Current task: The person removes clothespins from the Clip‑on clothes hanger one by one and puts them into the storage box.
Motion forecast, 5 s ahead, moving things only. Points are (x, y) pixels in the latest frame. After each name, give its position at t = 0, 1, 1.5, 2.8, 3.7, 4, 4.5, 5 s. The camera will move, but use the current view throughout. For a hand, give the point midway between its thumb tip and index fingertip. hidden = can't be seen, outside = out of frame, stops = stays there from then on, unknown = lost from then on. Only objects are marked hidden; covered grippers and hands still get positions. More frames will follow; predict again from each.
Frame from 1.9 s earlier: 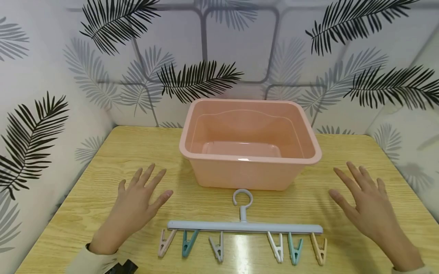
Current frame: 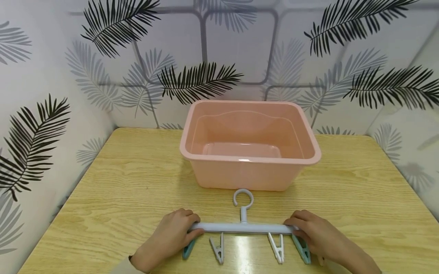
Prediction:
light blue clip-on clothes hanger: (244, 228) (244, 228) (244, 226) (249, 205) (248, 155) (250, 154) (251, 152) (247, 152)
beige clothespin: (321, 260) (324, 264) (324, 263) hidden (327, 176) (328, 176) (332, 176) (335, 171)
mint green clothespin: (303, 250) (304, 253) (303, 250) (294, 215) (307, 169) (308, 168) (311, 168) (305, 169)
left hand: (204, 220) (202, 219) (202, 218) (196, 198) (191, 149) (198, 150) (198, 147) (196, 145)
right hand: (284, 221) (286, 224) (287, 223) (301, 207) (312, 154) (313, 151) (314, 151) (324, 152)

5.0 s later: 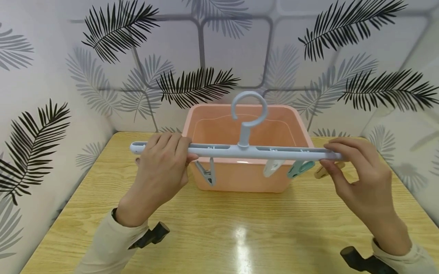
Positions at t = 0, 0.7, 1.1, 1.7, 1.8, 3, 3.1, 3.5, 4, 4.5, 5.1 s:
light blue clip-on clothes hanger: (244, 152) (245, 152) (242, 153) (242, 158) (242, 158) (239, 158) (237, 160) (236, 165) (235, 170) (237, 172) (239, 175)
beige clothespin: (327, 169) (335, 169) (345, 174) (355, 172) (354, 171) (347, 177) (349, 179) (360, 174) (351, 154) (325, 129) (298, 109)
mint green clothespin: (300, 168) (306, 170) (301, 170) (302, 177) (301, 176) (298, 176) (296, 180) (295, 186) (293, 191) (297, 196) (299, 200)
left hand: (194, 146) (196, 145) (194, 148) (195, 159) (195, 161) (193, 161) (193, 161) (192, 164) (189, 168) (192, 169) (193, 171)
right hand: (318, 152) (321, 167) (330, 172) (338, 169) (338, 168) (337, 175) (340, 176) (348, 172) (339, 154) (316, 131) (294, 117)

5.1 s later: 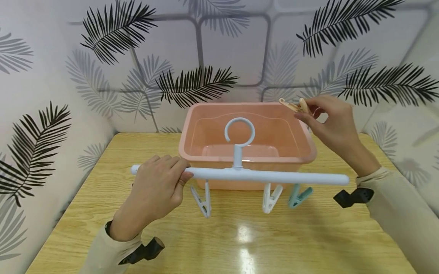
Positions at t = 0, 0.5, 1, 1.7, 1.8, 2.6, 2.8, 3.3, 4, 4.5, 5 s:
beige clothespin: (296, 107) (277, 100) (264, 108) (260, 115) (260, 115) (256, 154) stops
right hand: (293, 114) (276, 109) (265, 114) (261, 121) (261, 121) (265, 123) (267, 123) (274, 120) (292, 125) (309, 138) (316, 158)

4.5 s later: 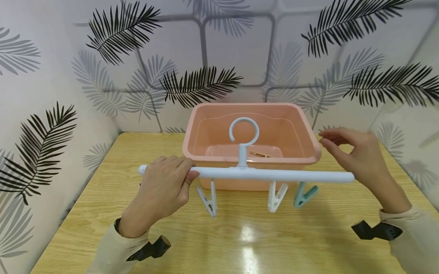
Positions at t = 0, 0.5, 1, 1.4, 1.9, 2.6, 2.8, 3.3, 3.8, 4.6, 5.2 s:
mint green clothespin: (304, 196) (302, 191) (306, 191) (306, 191) (307, 192) (313, 192) (314, 193) (322, 195) (326, 196) (330, 197) (326, 194)
left hand: (197, 172) (195, 169) (198, 167) (199, 166) (201, 167) (201, 171) (202, 173) (204, 175) (204, 174) (204, 175) (202, 179)
right hand: (314, 139) (321, 159) (323, 180) (305, 194) (300, 190) (301, 192) (302, 191) (310, 193) (314, 192) (320, 194) (317, 191)

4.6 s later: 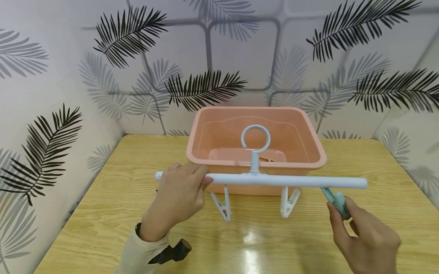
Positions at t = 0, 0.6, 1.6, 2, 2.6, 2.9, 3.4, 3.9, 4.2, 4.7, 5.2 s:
light blue clip-on clothes hanger: (255, 178) (254, 180) (251, 176) (250, 172) (247, 173) (246, 173) (247, 176) (246, 176) (245, 177) stops
mint green clothespin: (338, 202) (333, 199) (328, 202) (332, 202) (329, 203) (334, 202) (346, 201) (355, 185) (352, 176) (356, 162) (352, 144)
left hand: (208, 178) (206, 182) (204, 177) (204, 174) (201, 174) (199, 175) (200, 178) stops
right hand: (327, 199) (323, 196) (321, 200) (325, 201) (321, 201) (327, 201) (337, 200) (346, 186) (345, 178) (347, 164) (339, 146)

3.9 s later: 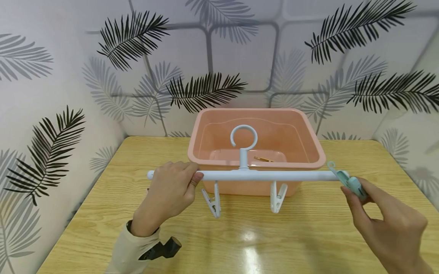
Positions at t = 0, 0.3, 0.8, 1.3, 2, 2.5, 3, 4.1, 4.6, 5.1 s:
mint green clothespin: (350, 182) (347, 174) (351, 159) (347, 143) (327, 128) (316, 123) (303, 118) (293, 113) (280, 158) (280, 158)
right hand: (341, 183) (340, 176) (343, 163) (335, 145) (319, 135) (309, 129) (302, 126) (288, 118) (285, 121) (291, 123)

